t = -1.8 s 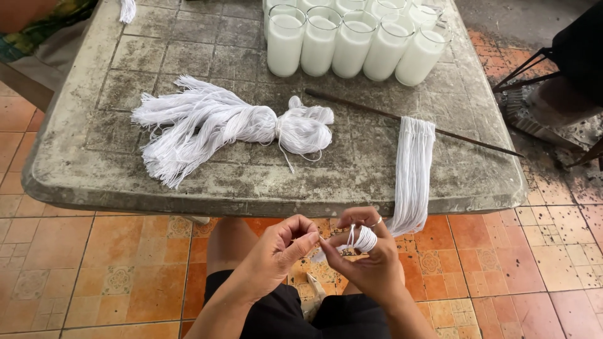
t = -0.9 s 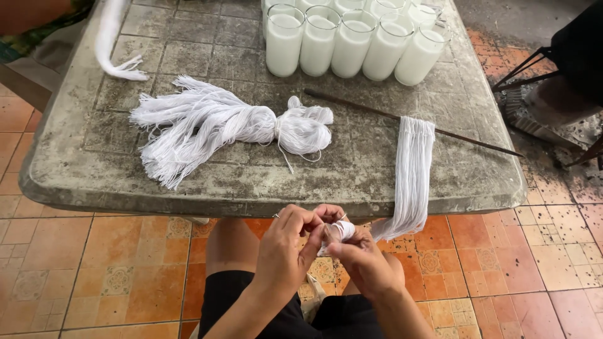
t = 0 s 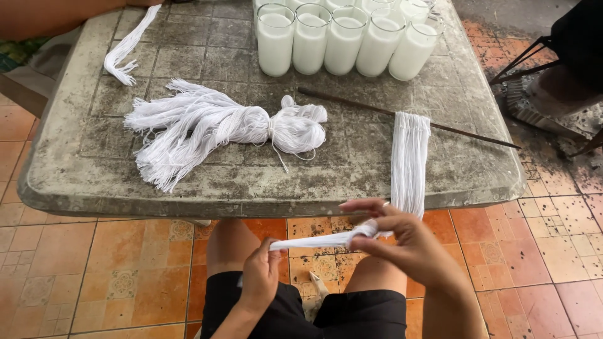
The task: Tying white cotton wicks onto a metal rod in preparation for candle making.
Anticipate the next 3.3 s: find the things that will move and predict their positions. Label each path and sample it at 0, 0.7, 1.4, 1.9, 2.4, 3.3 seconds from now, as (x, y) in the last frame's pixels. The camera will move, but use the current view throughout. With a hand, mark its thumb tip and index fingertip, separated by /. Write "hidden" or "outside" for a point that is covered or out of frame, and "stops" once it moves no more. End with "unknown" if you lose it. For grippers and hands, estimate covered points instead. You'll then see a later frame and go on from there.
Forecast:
metal rod with hanging white wicks: (410, 118) (410, 118) (366, 133) (289, 196) (297, 198) (394, 206)
small bunch of looped white wicks: (334, 239) (410, 232) (437, 225) (424, 206) (416, 208) hidden
left hand: (282, 249)/(286, 251) (375, 156)/(364, 159) (333, 144)/(340, 126) (272, 198)/(264, 193) (281, 202)/(273, 195) (360, 213)/(361, 202)
right hand: (352, 244)/(351, 247) (410, 240)/(395, 236) (465, 206)/(464, 207) (465, 190)/(450, 193) (431, 196)/(423, 195) (450, 239)/(520, 238)

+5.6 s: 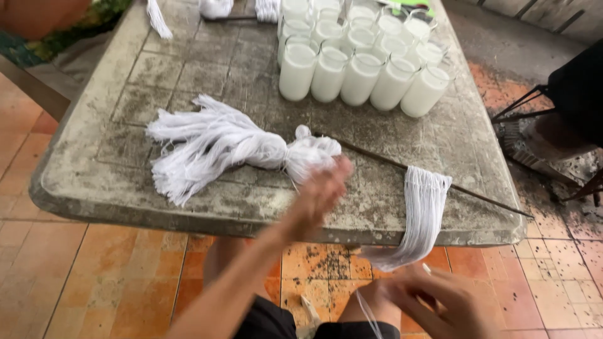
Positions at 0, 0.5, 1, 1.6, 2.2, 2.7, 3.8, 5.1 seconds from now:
single white cotton wick: hidden (381, 196) (321, 228) (328, 238) (331, 248) (329, 245) (380, 282) (328, 244)
left hand: (339, 182)/(351, 165) (276, 192)/(274, 206) (311, 217)/(297, 225) (333, 253)/(329, 241) (325, 239)/(323, 241) (314, 236)/(316, 239) (348, 285)/(354, 288) (329, 258)/(332, 260)

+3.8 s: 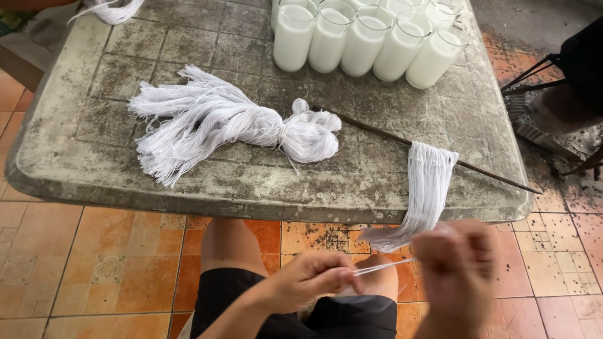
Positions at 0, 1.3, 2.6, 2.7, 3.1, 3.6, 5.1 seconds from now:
single white cotton wick: (382, 266) (327, 228) (345, 217) (348, 213) (343, 220) (336, 216) (328, 216)
left hand: (348, 269)/(354, 272) (328, 241)/(332, 244) (337, 218)/(336, 215) (334, 221)/(341, 216) (337, 219)/(334, 220) (326, 207)/(325, 214) (322, 209)/(319, 218)
right hand: (439, 238)/(440, 243) (323, 223)/(318, 220) (349, 225)/(348, 222) (352, 221)/(349, 219) (350, 211)/(347, 220) (350, 215)/(339, 226) (338, 219)/(333, 219)

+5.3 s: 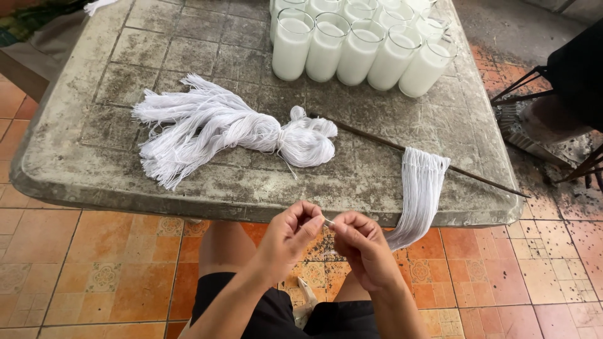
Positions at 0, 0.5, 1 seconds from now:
single white cotton wick: (329, 222) (347, 239) (351, 210)
left hand: (322, 219)/(319, 224) (339, 226)/(335, 229) (310, 153)/(312, 144)
right hand: (337, 227)/(333, 230) (339, 245)/(337, 271) (350, 164)/(339, 163)

